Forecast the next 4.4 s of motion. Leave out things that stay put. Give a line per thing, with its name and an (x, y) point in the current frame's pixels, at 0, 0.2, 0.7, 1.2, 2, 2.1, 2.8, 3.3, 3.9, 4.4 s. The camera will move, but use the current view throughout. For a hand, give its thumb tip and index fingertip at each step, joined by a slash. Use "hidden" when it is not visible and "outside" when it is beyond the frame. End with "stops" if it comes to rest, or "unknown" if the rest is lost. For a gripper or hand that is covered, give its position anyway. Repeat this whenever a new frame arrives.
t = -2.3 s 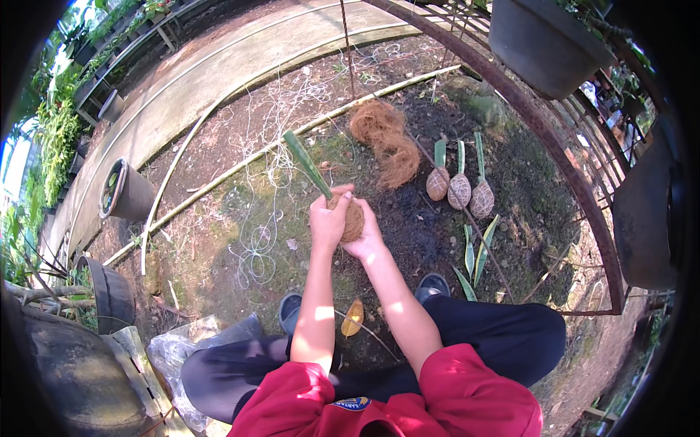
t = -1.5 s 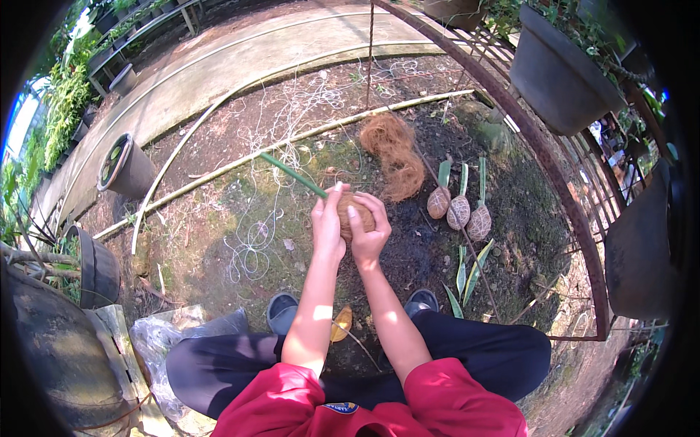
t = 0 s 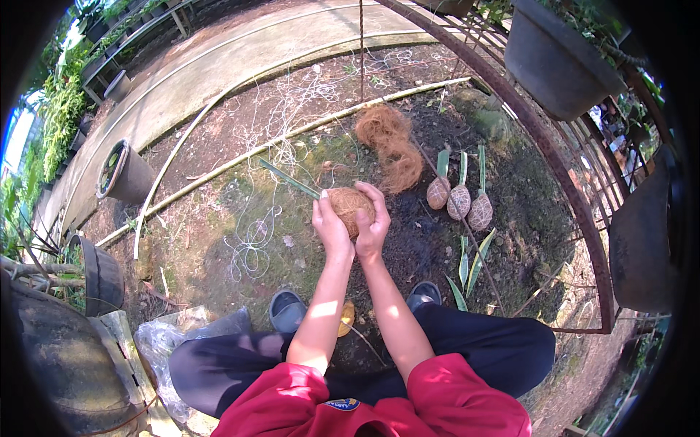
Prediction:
coconut fiber ball with green leaf: (348, 209) (351, 207) (358, 202) (353, 204) (344, 205) (339, 202) (333, 205) (352, 212) (345, 210) (347, 219)
left hand: (320, 194)/(332, 192) (331, 184)/(340, 180) (311, 192)/(336, 168) (327, 194)/(341, 179) (332, 193)/(324, 178) (328, 192)/(320, 180) (327, 191)/(316, 176) (342, 187)/(344, 183) (347, 195)/(342, 183) (335, 195)/(336, 189)
right hand: (355, 208)/(361, 186) (363, 198)/(359, 185) (388, 192)/(367, 179) (382, 192)/(370, 178) (370, 200)/(360, 179) (349, 226)/(358, 181) (334, 216)/(345, 188) (369, 200)/(360, 191) (364, 193)/(351, 186) (364, 194)/(347, 195)

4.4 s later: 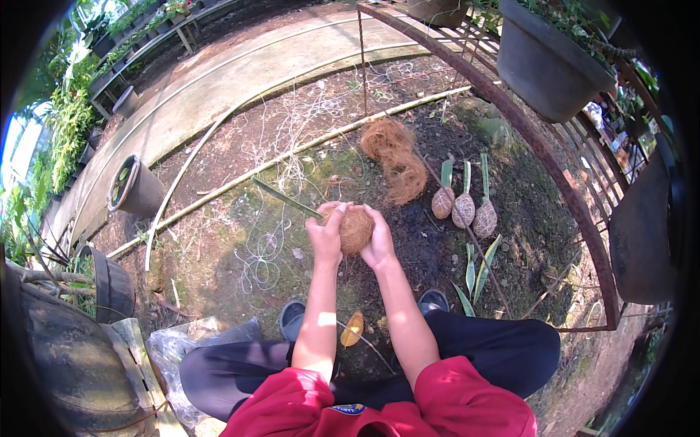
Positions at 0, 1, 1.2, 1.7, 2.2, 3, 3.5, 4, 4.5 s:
coconut fiber ball with green leaf: (353, 229) (350, 230) (343, 226) (332, 228) (347, 225) (337, 229) (356, 227) stops
left hand: (341, 207)/(342, 202) (335, 204)/(336, 203) (324, 203)/(322, 197) (312, 199)/(318, 201) (332, 197)/(337, 192) (310, 214)/(320, 208) (340, 209)/(344, 207) (345, 205)/(339, 197) (328, 203)/(343, 200)
right hand: (369, 206)/(352, 207) (367, 210)/(355, 210) (369, 208)/(359, 196) (327, 231)/(336, 204) (365, 208)/(355, 200) (340, 224)/(341, 214) (370, 210)/(361, 197) (367, 211)/(355, 207) (369, 209)/(357, 205)

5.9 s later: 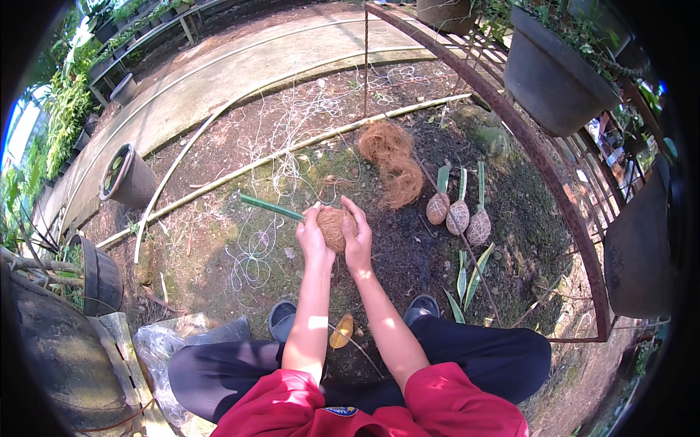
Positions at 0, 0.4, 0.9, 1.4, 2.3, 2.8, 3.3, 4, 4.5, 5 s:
coconut fiber ball with green leaf: (334, 228) (335, 234) (339, 241) (336, 236) (318, 240) (308, 230) (291, 228) stops
length of white string: (250, 257) (250, 257) (250, 257) (250, 257) (250, 257) (250, 257) (253, 248) (250, 258) (236, 233) (212, 218)
left hand: (315, 204)/(320, 206) (323, 210)/(331, 212) (336, 223)/(335, 224) (351, 227)/(350, 227) (315, 211)/(303, 209) (271, 266)/(269, 254) (265, 263)/(261, 261) (232, 266)/(226, 261) (233, 238)/(231, 232) (173, 226)/(182, 226)
right hand: (342, 213)/(344, 201) (358, 216)/(354, 207) (367, 238)/(354, 231) (362, 242)/(347, 235) (341, 245)/(352, 231) (318, 252)/(325, 231) (279, 251)/(271, 243) (270, 253)/(269, 249) (241, 209)/(242, 208) (231, 187)/(232, 181)

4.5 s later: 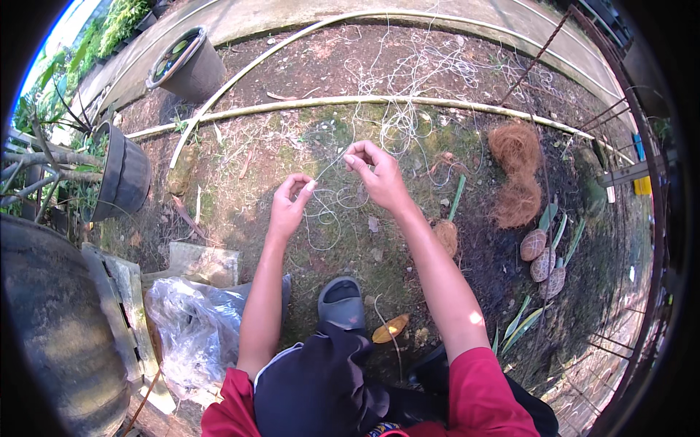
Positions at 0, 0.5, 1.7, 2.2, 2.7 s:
length of white string: (328, 191) (309, 173) (362, 189) (367, 199) (367, 199)
left hand: (313, 187)/(311, 177) (237, 157)/(252, 162) (363, 198)/(339, 177) (364, 203)/(364, 209) (358, 203)/(358, 203)
right hand: (344, 160)/(344, 158) (352, 134)/(354, 123) (383, 187)/(381, 176) (388, 193)/(388, 183) (398, 196)/(390, 188)

